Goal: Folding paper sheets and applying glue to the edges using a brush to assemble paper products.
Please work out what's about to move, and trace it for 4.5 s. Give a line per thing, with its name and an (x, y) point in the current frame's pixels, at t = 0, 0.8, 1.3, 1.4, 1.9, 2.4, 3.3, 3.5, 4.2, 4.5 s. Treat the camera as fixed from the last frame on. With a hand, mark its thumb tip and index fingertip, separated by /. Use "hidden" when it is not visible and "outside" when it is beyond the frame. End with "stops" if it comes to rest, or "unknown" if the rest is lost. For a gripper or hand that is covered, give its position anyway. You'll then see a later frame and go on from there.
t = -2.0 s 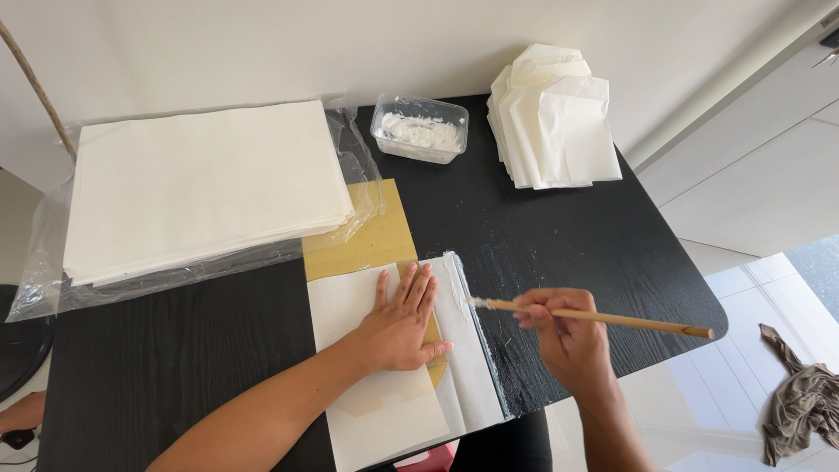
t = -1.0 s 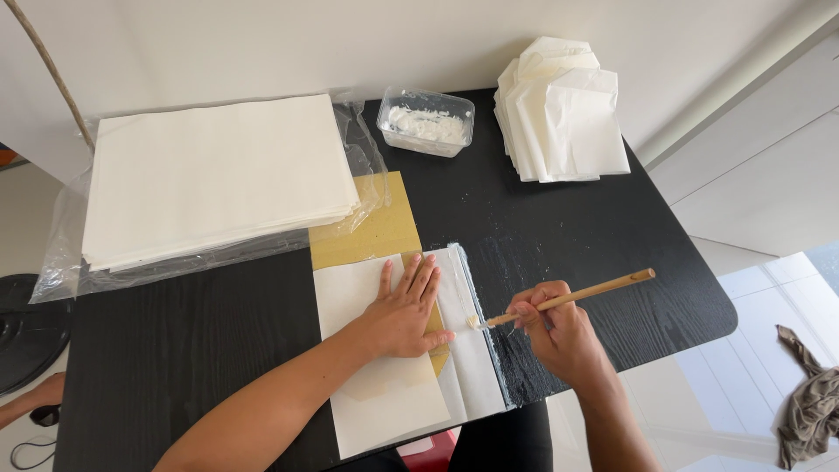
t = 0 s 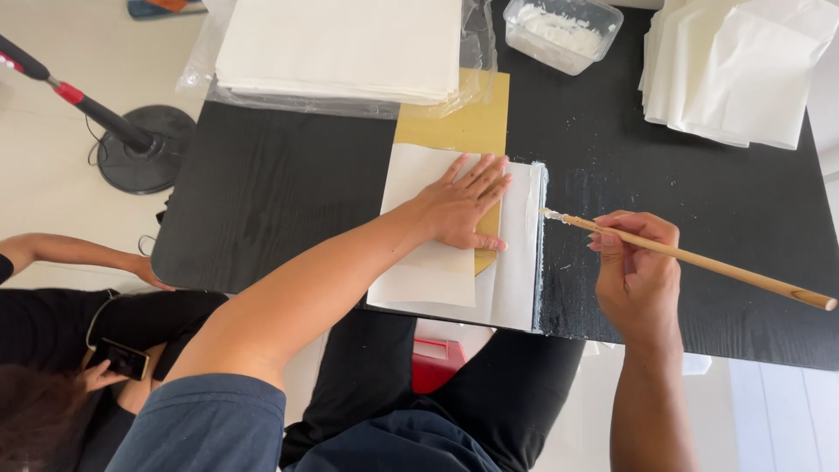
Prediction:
wooden glue brush: (688, 258) (683, 218) (666, 227) (665, 229) (681, 260) (636, 248) (674, 260) (647, 218) (643, 253) (680, 279)
left hand: (511, 249)/(510, 181) (505, 244)/(499, 165) (504, 243)/(500, 165) (504, 245)/(502, 168) (503, 244)/(512, 177) (505, 245)/(515, 180) (508, 244)/(518, 199) (511, 245)/(517, 198) (508, 250)/(520, 185) (508, 251)/(520, 186)
right hand: (611, 230)/(627, 225) (683, 209)/(704, 211) (665, 220)/(687, 222) (663, 219)/(682, 222) (626, 242)/(639, 237) (594, 239)/(605, 234) (606, 229)/(619, 233) (593, 196)/(605, 199) (581, 244)/(595, 246) (602, 260)/(615, 264)

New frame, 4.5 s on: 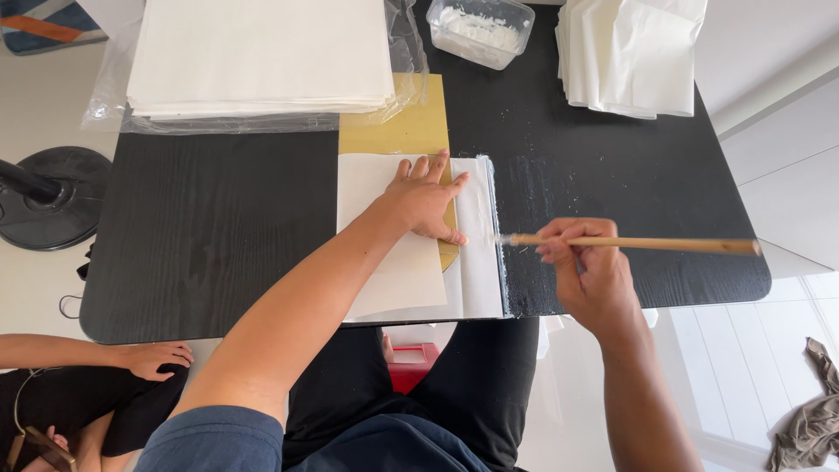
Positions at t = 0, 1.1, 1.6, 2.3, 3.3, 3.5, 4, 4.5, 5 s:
wooden glue brush: (623, 243) (606, 289) (603, 290) (626, 286) (597, 259) (596, 259) (602, 266) (597, 266) (597, 240)
left hand: (466, 244)/(467, 180) (460, 264)/(462, 230) (456, 263)/(463, 234) (457, 260)/(467, 229) (449, 270)/(447, 200) (449, 270)/(446, 200) (450, 270)/(444, 195) (450, 270)/(444, 192) (453, 266)/(454, 205)
right hand: (554, 237)/(566, 239) (536, 276)/(548, 280) (533, 277)/(546, 280) (578, 276)/(589, 285) (626, 258)/(607, 269) (631, 259)/(610, 260) (642, 267)/(623, 276) (626, 263)/(620, 269) (594, 237)/(617, 240)

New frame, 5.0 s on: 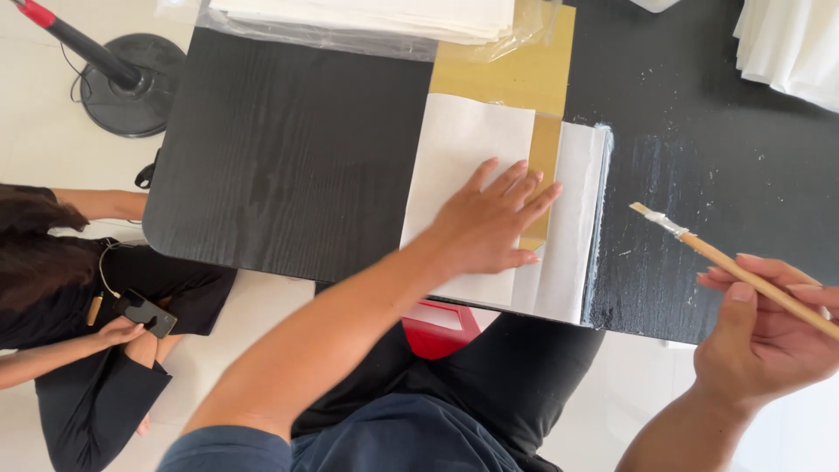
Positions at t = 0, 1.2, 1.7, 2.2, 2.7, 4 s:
wooden glue brush: (754, 281) (779, 396) (752, 398) (805, 466) (771, 435) (728, 231)
left hand: (538, 256)/(559, 186) (548, 259)/(568, 222) (548, 262)/(568, 209) (545, 258)/(578, 202) (545, 259)/(577, 203) (558, 204)/(572, 152)
right hand: (748, 274)/(788, 288) (645, 346)/(666, 351) (639, 315)/(656, 321) (671, 383)/(680, 378) (640, 377)/(651, 379) (641, 181)/(656, 182)

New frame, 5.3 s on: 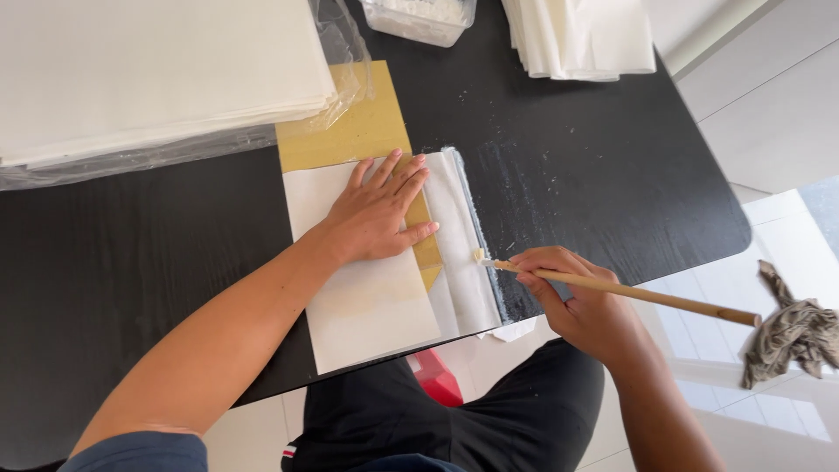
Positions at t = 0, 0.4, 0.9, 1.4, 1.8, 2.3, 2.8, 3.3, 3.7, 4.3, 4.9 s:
wooden glue brush: (616, 288) (631, 324) (619, 316) (601, 260) (621, 268) (624, 275) (645, 315) (600, 186) (568, 146) (567, 171) (591, 184)
right hand: (525, 278)/(521, 271) (531, 293)/(531, 293) (566, 338)/(550, 325) (544, 248)/(546, 249) (528, 230)/(527, 228) (520, 259)/(520, 256) (557, 339)/(541, 342) (515, 225)/(522, 218) (489, 168)/(496, 164) (496, 169)/(506, 168) (514, 170)/(522, 170)

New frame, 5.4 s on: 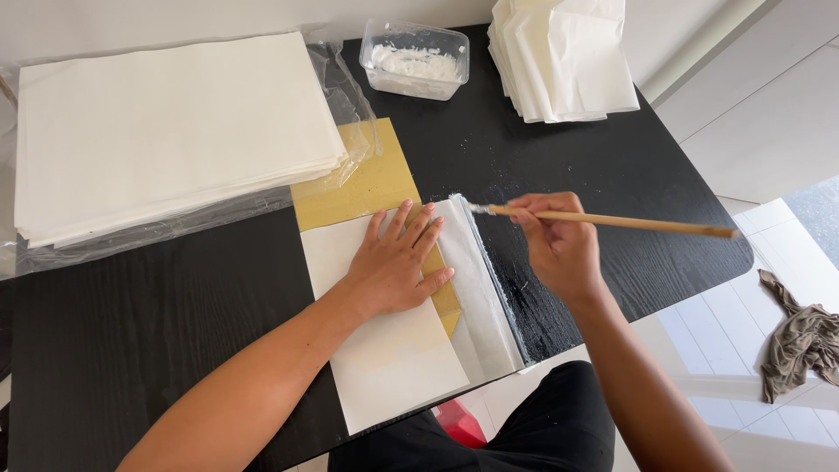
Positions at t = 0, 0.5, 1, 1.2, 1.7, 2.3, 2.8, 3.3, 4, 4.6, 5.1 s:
wooden glue brush: (603, 220) (600, 247) (676, 293) (605, 260) (646, 318) (683, 341) (655, 349) (665, 288) (568, 226) (616, 310) (602, 268)
right hand: (523, 212)/(528, 212) (519, 258)/(527, 255) (552, 292)/(559, 292) (523, 255)/(529, 253) (555, 331)/(557, 328) (559, 319)/(555, 304) (563, 363)/(561, 356) (552, 287)/(556, 278) (497, 234)/(504, 231) (549, 346)/(551, 348) (538, 317)/(540, 312)

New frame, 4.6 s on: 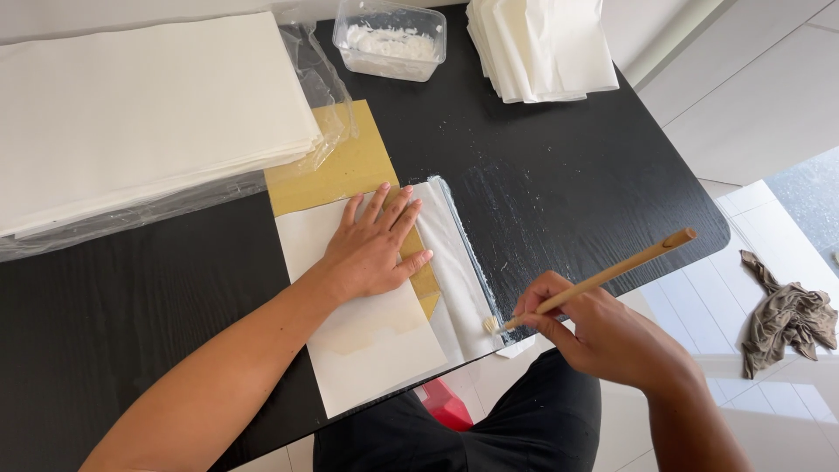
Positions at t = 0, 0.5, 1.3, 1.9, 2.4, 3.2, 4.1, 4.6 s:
wooden glue brush: (590, 282) (576, 239) (521, 150) (549, 87) (481, 31) (455, 72) stops
right hand: (527, 321)/(529, 323) (515, 293)/(518, 288) (462, 184)/(468, 177) (477, 101)/(490, 101) (437, 29)/(453, 40) (420, 188)/(401, 172) (415, 193)/(408, 179) (404, 203)/(416, 167)

